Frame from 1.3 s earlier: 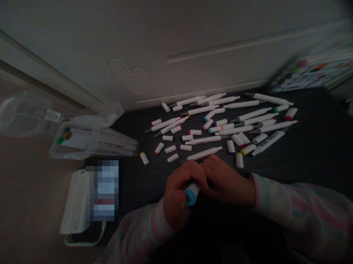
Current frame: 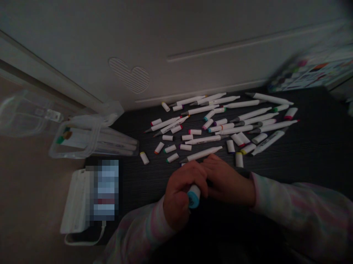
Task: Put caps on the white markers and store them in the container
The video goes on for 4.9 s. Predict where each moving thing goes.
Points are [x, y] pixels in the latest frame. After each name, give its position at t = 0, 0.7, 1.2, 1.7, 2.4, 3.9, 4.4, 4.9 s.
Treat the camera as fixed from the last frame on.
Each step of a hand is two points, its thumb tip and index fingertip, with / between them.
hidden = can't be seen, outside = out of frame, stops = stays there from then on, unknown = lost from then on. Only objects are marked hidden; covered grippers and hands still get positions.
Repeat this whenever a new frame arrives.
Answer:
white marker with light blue cap: [194, 194] [194, 195] [198, 199] [198, 201] stops
left hand: [184, 196]/[206, 204] [185, 198]/[204, 197] [194, 205]/[208, 212] unknown

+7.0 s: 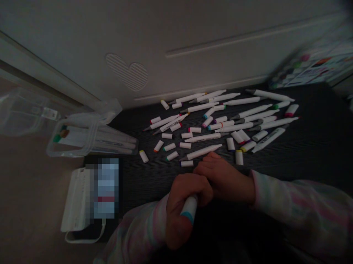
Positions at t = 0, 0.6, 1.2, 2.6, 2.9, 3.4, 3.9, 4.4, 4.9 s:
left hand: [189, 229]/[199, 209] [194, 231]/[201, 211] [192, 231]/[201, 211] [187, 230]/[204, 210] [204, 206]/[204, 210] [220, 210]/[205, 210] [191, 223]/[201, 213] [205, 212]/[203, 213] [199, 217]/[202, 211]

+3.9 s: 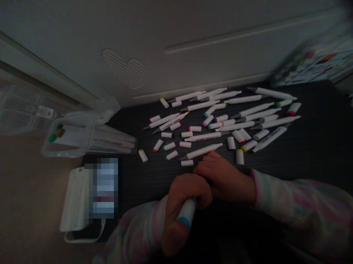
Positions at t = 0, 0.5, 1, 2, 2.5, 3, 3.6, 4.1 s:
left hand: [192, 226]/[202, 215] [206, 215]/[203, 214] [200, 220]/[203, 212] [220, 207]/[205, 214] [223, 207]/[204, 212] [189, 237]/[203, 211] [192, 237]/[200, 211] [191, 232]/[201, 211]

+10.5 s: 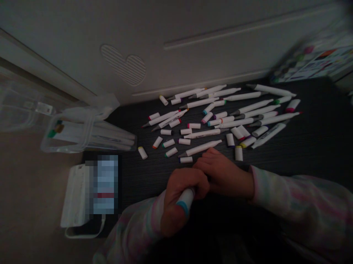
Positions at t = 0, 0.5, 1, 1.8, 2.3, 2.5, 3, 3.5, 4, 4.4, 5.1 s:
white marker with light blue cap: [188, 198] [187, 202] [183, 166] [179, 165] [174, 174] [174, 172] [186, 163] [202, 154] [208, 150] [240, 162] [150, 155]
clear plastic marker container with hinged lid: [88, 134] [88, 134] [88, 134] [88, 134] [88, 134] [88, 134] [88, 134] [88, 134] [78, 141] [132, 148] [146, 152]
right hand: [197, 180]/[196, 176] [196, 180]/[196, 176] [195, 180]/[196, 177] [196, 181]/[196, 176] [194, 186]/[196, 177] [194, 186]/[197, 178] [195, 181]/[198, 177] [201, 171]/[193, 161] [200, 167]/[196, 161] [223, 169]/[205, 158] [166, 178]/[142, 173]

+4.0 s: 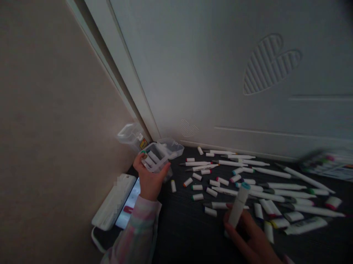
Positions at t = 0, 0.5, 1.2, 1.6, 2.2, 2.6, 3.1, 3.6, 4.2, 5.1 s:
white marker with light blue cap: [238, 208] [269, 222] [191, 189] [160, 166] [151, 152] [154, 148] stops
clear plastic marker container with hinged lid: [155, 161] [183, 179] [186, 185] [158, 167] [155, 159] [154, 155] stops
left hand: [168, 165]/[143, 153] [187, 183]/[172, 177] [185, 198]/[174, 189] [173, 170]/[141, 164] [170, 166]/[137, 157] [173, 169]/[135, 159] [212, 207]/[220, 197] [216, 212]/[220, 201] [203, 199]/[204, 194] [226, 242]/[225, 247]
right hand: [227, 224]/[223, 216] [254, 228]/[238, 211] [216, 208]/[207, 197] [220, 209]/[211, 196] [199, 248]/[187, 239] [211, 253]/[204, 251] [211, 258]/[205, 254] outside/[204, 259] [214, 248]/[209, 241] [232, 212]/[231, 207]

